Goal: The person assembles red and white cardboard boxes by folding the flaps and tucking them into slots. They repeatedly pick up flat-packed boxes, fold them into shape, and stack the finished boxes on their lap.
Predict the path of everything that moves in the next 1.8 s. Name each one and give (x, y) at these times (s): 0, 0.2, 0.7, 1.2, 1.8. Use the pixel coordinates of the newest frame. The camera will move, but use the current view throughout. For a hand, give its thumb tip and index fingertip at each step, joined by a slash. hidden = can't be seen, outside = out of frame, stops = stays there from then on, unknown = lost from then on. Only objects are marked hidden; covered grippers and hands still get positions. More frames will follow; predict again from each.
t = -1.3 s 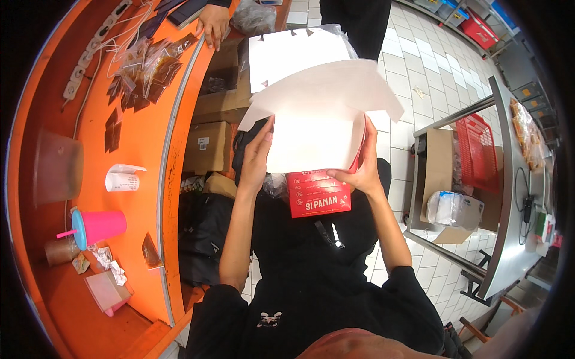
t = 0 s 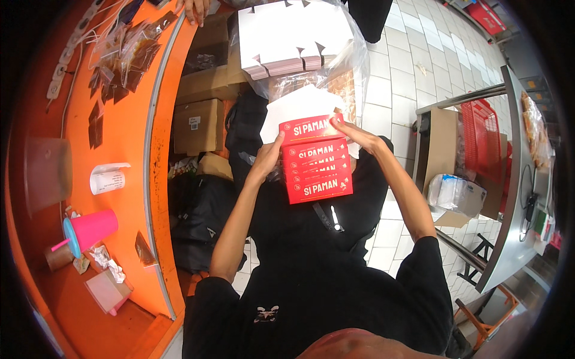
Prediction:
red and white cardboard box: (307, 119) (304, 120) (313, 127) (314, 128) (314, 131)
left hand: (282, 134)/(287, 146) (278, 134)/(287, 148) (289, 139)/(289, 151) (286, 151)/(280, 156) (287, 151)/(288, 141)
right hand: (331, 120)/(331, 124) (326, 122)/(331, 129) (333, 130)/(344, 141) (344, 139)/(349, 146) (344, 144)/(349, 149)

